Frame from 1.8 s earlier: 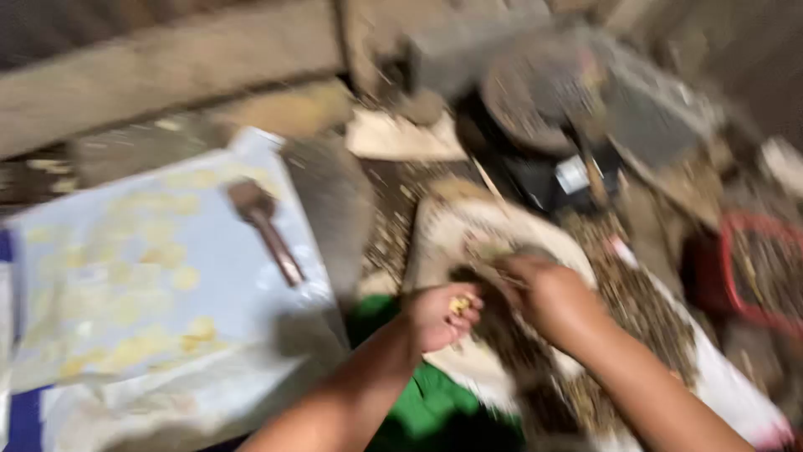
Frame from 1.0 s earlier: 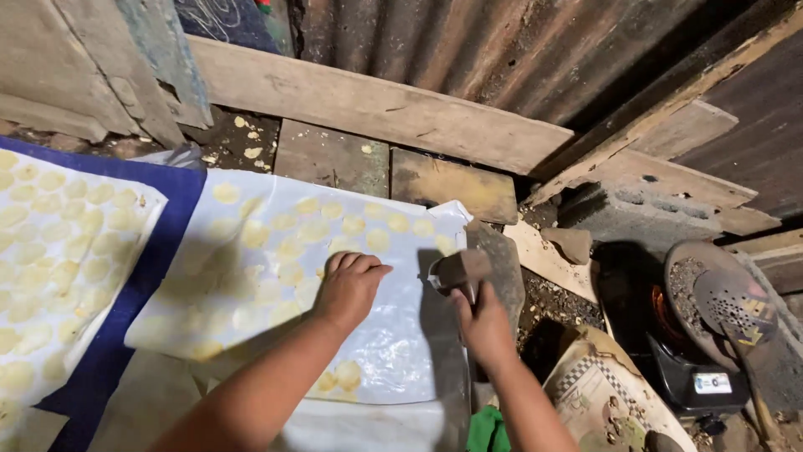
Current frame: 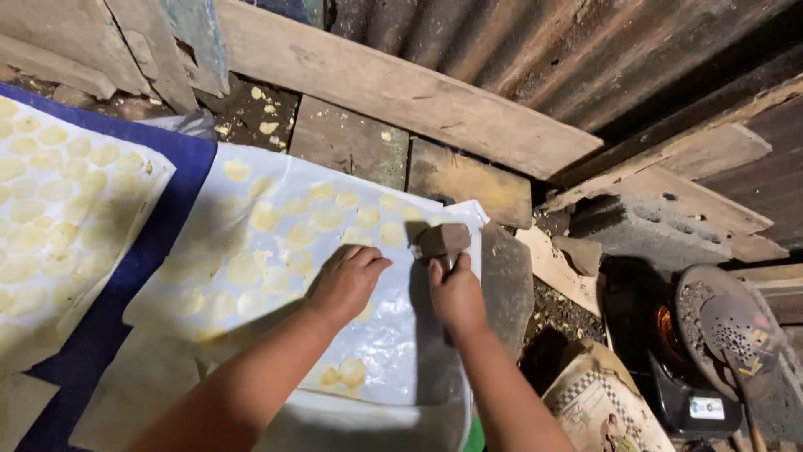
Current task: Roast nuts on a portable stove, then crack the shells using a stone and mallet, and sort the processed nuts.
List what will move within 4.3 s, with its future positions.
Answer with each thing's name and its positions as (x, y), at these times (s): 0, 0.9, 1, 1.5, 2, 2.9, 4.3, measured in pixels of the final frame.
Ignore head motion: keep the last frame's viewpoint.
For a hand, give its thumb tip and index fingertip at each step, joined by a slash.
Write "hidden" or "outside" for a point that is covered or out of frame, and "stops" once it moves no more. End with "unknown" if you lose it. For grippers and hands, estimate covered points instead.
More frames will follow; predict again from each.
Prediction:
metal mallet with brown handle: (447, 247) (441, 248) (453, 242) (442, 247) (418, 268) (459, 252) (403, 300)
left hand: (383, 268)/(388, 263) (382, 282)/(375, 238) (371, 285)/(373, 256) (367, 269)/(362, 264) (372, 265)/(370, 244) (375, 262)/(374, 264) (341, 286)/(341, 262)
right hand: (435, 262)/(451, 267) (434, 259)/(447, 265) (441, 252)/(457, 264) (433, 260)/(450, 264) (406, 272)/(414, 293) (447, 271)/(464, 277) (389, 317)/(418, 308)

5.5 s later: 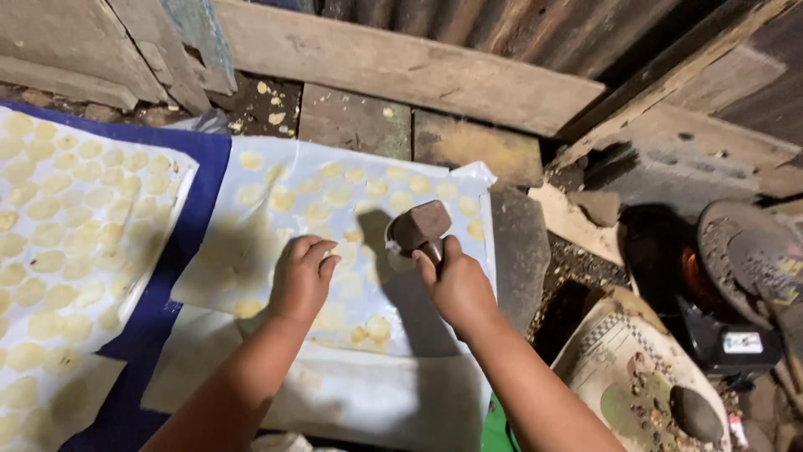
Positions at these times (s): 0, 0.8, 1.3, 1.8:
metal mallet with brown handle: (424, 234) (549, 219) (493, 219) (460, 231)
left hand: (340, 262)/(336, 246) (442, 233)/(441, 234) (352, 231)/(336, 210) (351, 254)/(327, 208)
right hand: (417, 259)/(441, 264) (519, 242)/(534, 243) (478, 236)/(499, 242) (455, 254)/(472, 257)

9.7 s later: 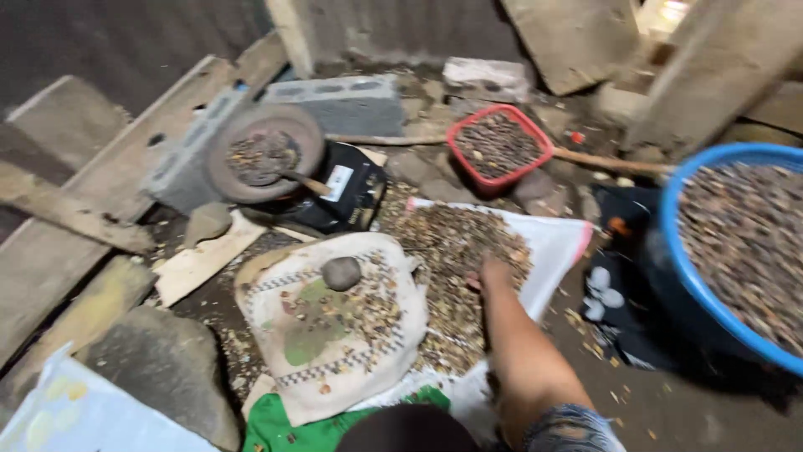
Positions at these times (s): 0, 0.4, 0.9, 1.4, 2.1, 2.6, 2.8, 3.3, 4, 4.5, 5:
perforated metal skimmer with wooden handle: (279, 168) (279, 168) (279, 168) (275, 174) (278, 169) (286, 149) (283, 153) (269, 125) (485, 132) stops
wire mesh strainer with long metal handle: hidden (547, 163) (315, 205) (86, 264) (130, 218) (225, 195) (239, 191) (244, 192) (228, 193) stops
right hand: (491, 252)/(489, 263) (614, 179)/(617, 153) (401, 95)/(392, 112) (320, 186)/(313, 190) (331, 183)/(330, 183) (336, 166)/(338, 162) (334, 171)/(334, 168) (337, 160)/(328, 150) (254, 242)/(267, 261) (365, 196)/(380, 196) (377, 200)/(374, 192)

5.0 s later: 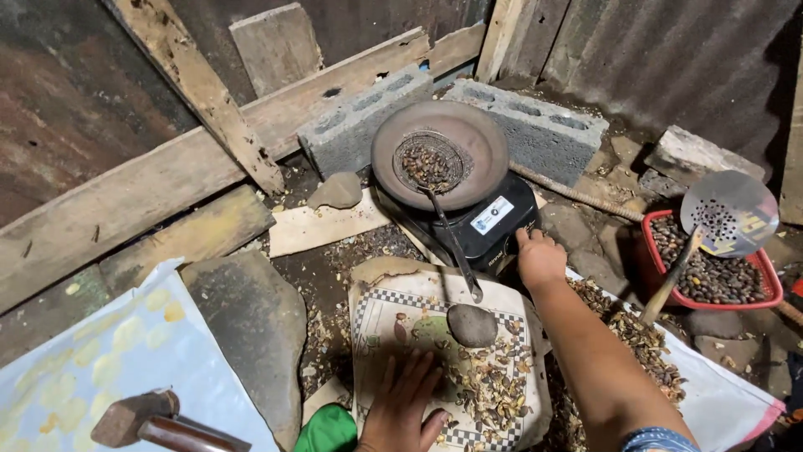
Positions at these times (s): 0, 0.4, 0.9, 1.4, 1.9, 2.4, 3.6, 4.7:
round grey stone: (472, 325) (472, 325) (472, 325) (472, 325) (472, 325) hidden (457, 343) (455, 355)
wire mesh strainer with long metal handle: (435, 198) (437, 204) (457, 184) (457, 167) (452, 192) (464, 188) stops
handful of dark roasted nuts: hidden hidden hidden hidden hidden (422, 174) hidden (415, 363)
left hand: (448, 418)/(439, 370) (450, 414)/(442, 373) (448, 418)/(444, 377) (450, 419)/(444, 376) (457, 422)/(453, 372) (437, 382)/(439, 367) (443, 372)/(438, 363) (422, 370)/(417, 363)
right hand: (527, 248)/(527, 238) (459, 248)/(450, 253) (505, 241)/(498, 233) (516, 232)/(509, 221) (520, 239)/(512, 228) (418, 168)/(437, 161) (466, 361)/(456, 327) (458, 364)/(465, 337)

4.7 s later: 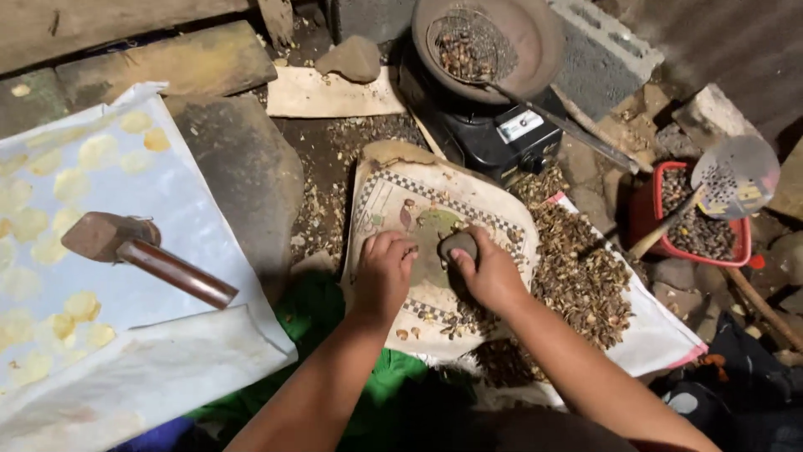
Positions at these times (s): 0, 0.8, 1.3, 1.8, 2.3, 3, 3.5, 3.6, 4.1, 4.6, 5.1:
round grey stone: (458, 247) (442, 245) (436, 243) (443, 256) (438, 244) (427, 242) (417, 244) (418, 250) (422, 253) (429, 244) (413, 239)
left hand: (417, 259)/(414, 251) (408, 261)/(410, 249) (406, 267)/(407, 249) (420, 266)/(416, 257) (406, 261)/(406, 246) (397, 262)/(400, 248) (397, 256)/(394, 247) (402, 258)/(397, 251) (389, 274)/(391, 262) (401, 257)/(397, 237) (386, 271)/(379, 235)
right hand: (455, 258)/(465, 237) (445, 263)/(448, 236) (435, 256)/(439, 229) (442, 270)/(441, 240) (437, 256)/(441, 230) (429, 255)/(428, 225) (414, 258)/(401, 235) (423, 266)/(409, 245) (421, 267)/(417, 239) (431, 257)/(433, 232) (423, 255)/(419, 225)

